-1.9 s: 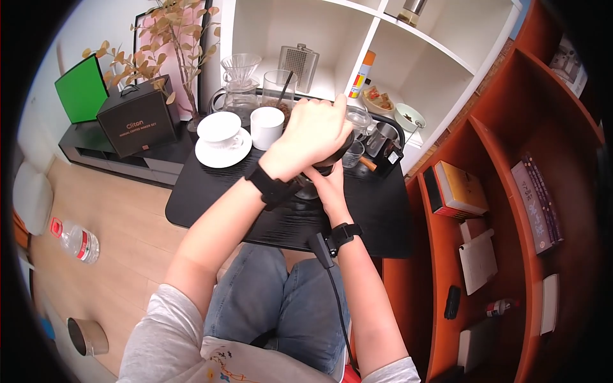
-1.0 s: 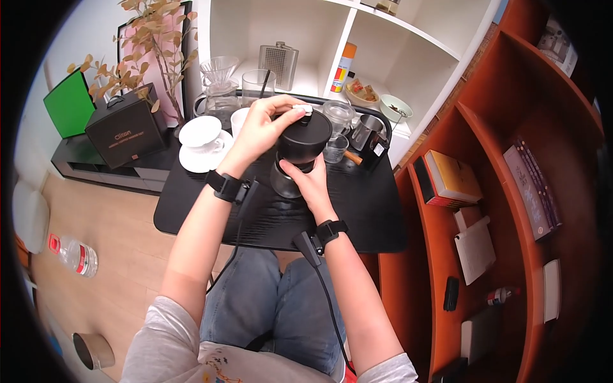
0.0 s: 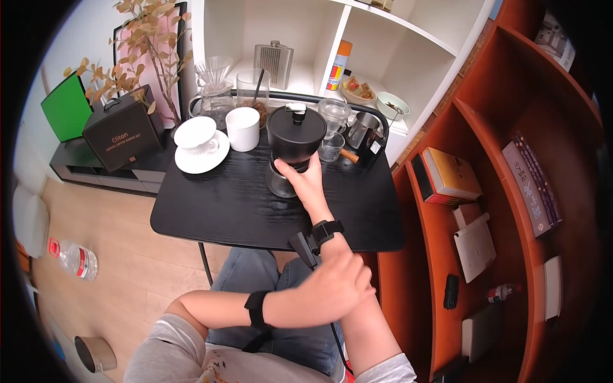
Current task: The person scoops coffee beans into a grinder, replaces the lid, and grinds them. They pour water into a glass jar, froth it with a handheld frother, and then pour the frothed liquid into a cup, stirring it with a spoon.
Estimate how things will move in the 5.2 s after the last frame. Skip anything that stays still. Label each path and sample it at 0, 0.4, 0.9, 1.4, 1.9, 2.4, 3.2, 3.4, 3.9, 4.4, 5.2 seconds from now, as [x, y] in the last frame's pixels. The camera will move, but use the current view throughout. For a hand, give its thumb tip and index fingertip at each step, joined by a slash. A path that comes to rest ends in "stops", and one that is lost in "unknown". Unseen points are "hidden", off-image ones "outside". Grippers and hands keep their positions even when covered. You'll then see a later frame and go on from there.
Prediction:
black manual coffee grinder: [294, 152] [294, 151] [294, 152] [299, 151] [304, 150] [304, 164] [301, 168] [303, 167] [303, 161] [303, 154] [296, 153]
left hand: [363, 290]/[354, 273] [361, 281]/[351, 260] [358, 274]/[346, 258] [317, 140]/[300, 140] [318, 102]/[289, 108] [304, 109]/[303, 109] [295, 113]/[297, 116] [291, 115]/[293, 118] [294, 119]/[296, 120] [304, 116]/[301, 108] [308, 114]/[313, 122]

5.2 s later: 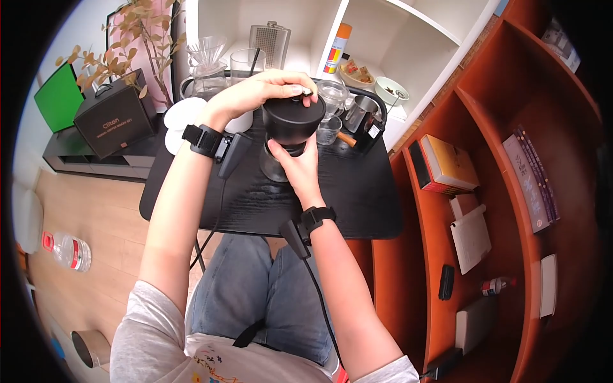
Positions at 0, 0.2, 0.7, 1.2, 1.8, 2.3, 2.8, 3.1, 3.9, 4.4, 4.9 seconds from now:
black manual coffee grinder: [291, 134] [291, 133] [297, 150] [299, 146] [296, 134] [294, 132] [292, 132] [292, 132] [299, 134] stops
left hand: [306, 92]/[311, 101] [307, 95]/[312, 102] [317, 89]/[303, 91] [315, 89]/[294, 83] [296, 90]/[298, 81] [291, 83]/[301, 81] [295, 78]/[306, 81] [303, 76]/[313, 87] [314, 92]/[294, 83] [306, 88]/[299, 84] [304, 96]/[306, 83]

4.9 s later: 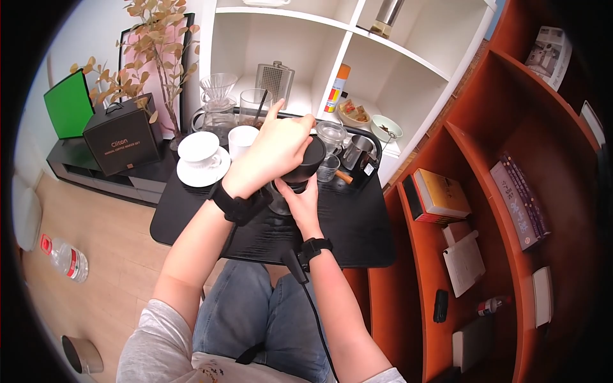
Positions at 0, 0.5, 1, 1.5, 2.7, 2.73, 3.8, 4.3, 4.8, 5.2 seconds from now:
small black grinder knob with white top: [312, 131] [310, 133] [308, 136] [306, 138] [302, 134] stops
left hand: [308, 140]/[310, 129] [307, 141]/[307, 132] [306, 143]/[307, 133] [317, 149]/[314, 140] [308, 138]/[298, 129] [308, 138]/[298, 129] [299, 131]/[298, 126] [295, 131]/[300, 129] [297, 124]/[304, 130] [300, 126]/[305, 129]

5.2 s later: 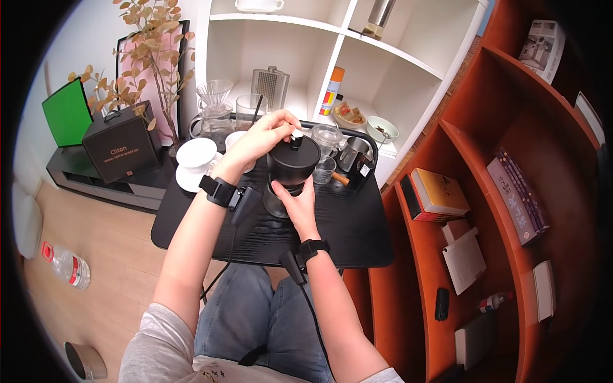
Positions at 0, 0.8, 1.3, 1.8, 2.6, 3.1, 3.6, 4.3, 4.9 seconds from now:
left hand: [295, 130]/[300, 133] [291, 131]/[286, 124] [296, 125]/[282, 127] [303, 137]/[298, 137] [301, 137]/[292, 142] [304, 142]/[292, 134] [301, 144]/[296, 136] [302, 152]/[299, 136] [303, 153]/[302, 129]

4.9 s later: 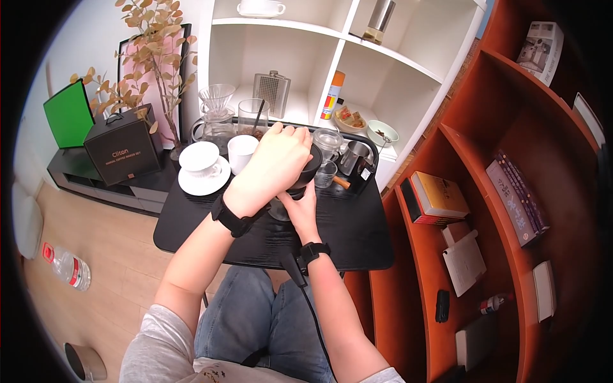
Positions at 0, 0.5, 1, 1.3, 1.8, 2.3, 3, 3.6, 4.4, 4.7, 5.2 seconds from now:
black manual coffee grinder: [303, 179] [304, 180] [304, 181] [305, 181] [304, 181] [293, 173] [279, 162] [286, 169] [297, 179] stops
left hand: [305, 158]/[304, 134] [304, 160]/[306, 133] [304, 165]/[309, 140] [308, 163]/[314, 142] [310, 163]/[313, 144] [311, 155]/[314, 145] [315, 142]/[315, 135] [307, 155]/[314, 131] [301, 143]/[301, 137] [303, 147]/[299, 138] [303, 154]/[300, 139]

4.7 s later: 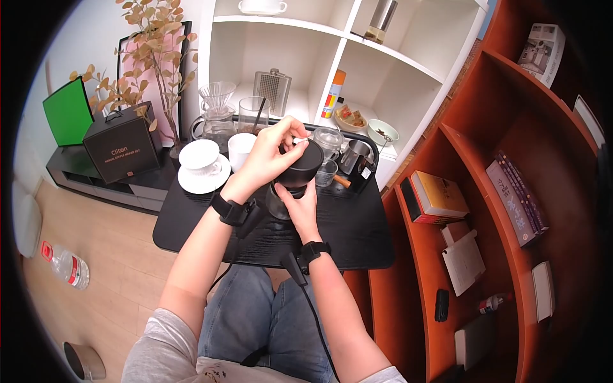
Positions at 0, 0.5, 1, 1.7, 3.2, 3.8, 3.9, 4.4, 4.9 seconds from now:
small black grinder knob with white top: [300, 142] [302, 143] [305, 145] [304, 146] [305, 142] [372, 179] [390, 217] hidden hidden
left hand: [305, 145]/[301, 136] [305, 153]/[302, 138] [304, 160]/[300, 137] [294, 182]/[299, 134] [305, 152]/[308, 136] [365, 186]/[373, 163] [377, 225]/[388, 210] [347, 231]/[357, 225] [343, 230]/[346, 226]
right hand: [276, 185]/[297, 166] [279, 192]/[295, 168] [283, 196]/[294, 173] [281, 199]/[296, 174] [283, 197]/[295, 175] [283, 199]/[297, 179] [283, 197]/[295, 176] [282, 198]/[295, 172] [281, 198]/[296, 169]

